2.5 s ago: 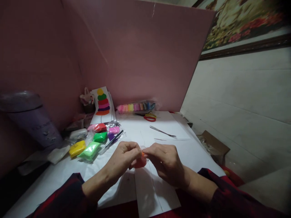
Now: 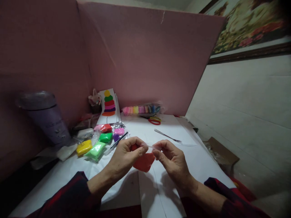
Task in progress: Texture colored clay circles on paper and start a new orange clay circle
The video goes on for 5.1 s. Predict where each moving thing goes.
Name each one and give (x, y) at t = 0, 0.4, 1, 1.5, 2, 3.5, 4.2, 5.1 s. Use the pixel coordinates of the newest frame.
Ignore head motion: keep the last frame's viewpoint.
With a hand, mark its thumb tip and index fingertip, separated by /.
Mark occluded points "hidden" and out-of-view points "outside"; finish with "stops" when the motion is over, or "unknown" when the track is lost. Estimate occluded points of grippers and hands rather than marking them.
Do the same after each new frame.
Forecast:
clear bag of orange clay: (144, 160) (146, 162) (147, 167) (146, 169) (145, 160) (147, 168) (140, 145) (91, 131)
left hand: (151, 147)/(146, 151) (148, 148)/(146, 151) (150, 150)/(147, 152) (150, 153)/(147, 157) (147, 146)/(145, 148) (151, 153)/(147, 156) (136, 133)/(134, 138) (149, 140)/(144, 146)
right hand: (154, 150)/(155, 152) (153, 150)/(154, 152) (154, 151)/(157, 155) (151, 154)/(154, 158) (154, 148)/(156, 152) (152, 153)/(154, 158) (155, 144)/(149, 145) (157, 143)/(154, 145)

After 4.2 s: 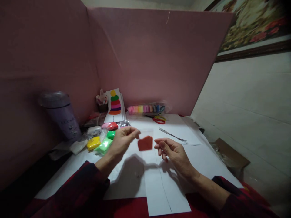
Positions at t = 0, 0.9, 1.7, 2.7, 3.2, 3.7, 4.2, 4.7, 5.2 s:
clear bag of orange clay: (145, 142) (100, 129) stops
left hand: (142, 130)/(140, 135) (154, 137)/(149, 143) (143, 129)/(144, 131) (142, 135)/(143, 134) (142, 131)/(141, 130) (143, 132)/(142, 132) (149, 133)/(148, 134) (148, 133)/(147, 135) (149, 132)/(149, 137)
right hand: (160, 141)/(155, 143) (162, 141)/(159, 143) (164, 136)/(161, 141) (164, 139)/(161, 135) (163, 142)/(162, 134) (162, 143)/(160, 139) (155, 135)/(151, 133) (150, 139)/(148, 139) (151, 139)/(149, 139)

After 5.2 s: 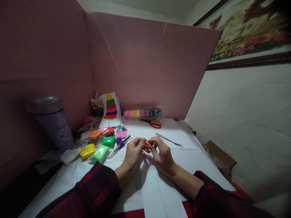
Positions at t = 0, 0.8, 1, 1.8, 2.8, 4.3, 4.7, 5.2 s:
small piece of orange clay: (147, 143) (148, 143) (149, 143) (152, 139) (148, 135) stops
left hand: (147, 138)/(147, 143) (149, 140)/(148, 144) (150, 140)/(150, 145) (145, 140)/(147, 142) (139, 144)/(143, 141) stops
right hand: (149, 145)/(148, 146) (151, 144)/(150, 145) (150, 144)/(150, 145) (154, 140)/(153, 140) (148, 136)/(148, 137) (153, 142)/(145, 136) stops

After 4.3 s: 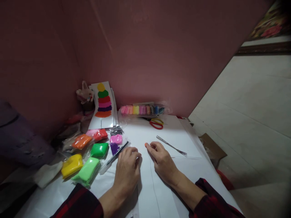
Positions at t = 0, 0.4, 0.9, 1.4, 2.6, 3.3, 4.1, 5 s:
metal fork: (171, 146) (171, 146) (171, 146) (171, 146) (167, 143) (170, 132) (160, 132) (158, 131)
right hand: (154, 152)/(144, 144) (154, 152)/(144, 144) (152, 152)/(144, 145) (152, 151)/(144, 146) (167, 140)/(167, 139) (167, 133)/(169, 133) (151, 137)/(152, 138) (153, 139)/(153, 140)

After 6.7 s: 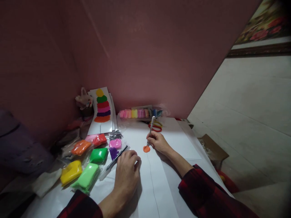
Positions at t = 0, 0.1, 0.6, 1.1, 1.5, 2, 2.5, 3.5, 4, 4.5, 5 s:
metal fork: (151, 130) (151, 129) (150, 131) (146, 131) (146, 130) (153, 127) (148, 130) (151, 130) (146, 132) (146, 130) (157, 128)
right hand: (148, 139)/(147, 139) (148, 137)/(148, 137) (145, 140)/(145, 140) (144, 140)/(143, 141) (144, 139)/(143, 140) (146, 134)/(146, 135) (145, 140)/(146, 140) (145, 139)/(145, 139) (143, 142)/(143, 142) (143, 139)/(142, 140) (150, 133)/(150, 134)

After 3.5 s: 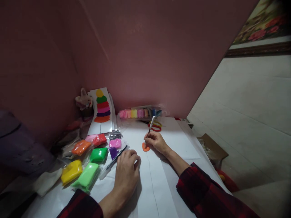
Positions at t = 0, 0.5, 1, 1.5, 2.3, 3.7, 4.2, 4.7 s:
metal fork: (150, 130) (146, 131) (146, 130) (157, 127) (154, 135) (155, 135) stops
right hand: (144, 139)/(145, 139) (143, 141)/(142, 142) (143, 138)/(142, 139) (150, 133)/(149, 133) (147, 144)/(147, 145) (149, 143)/(149, 144) (150, 140)/(150, 141) (151, 141)/(151, 142)

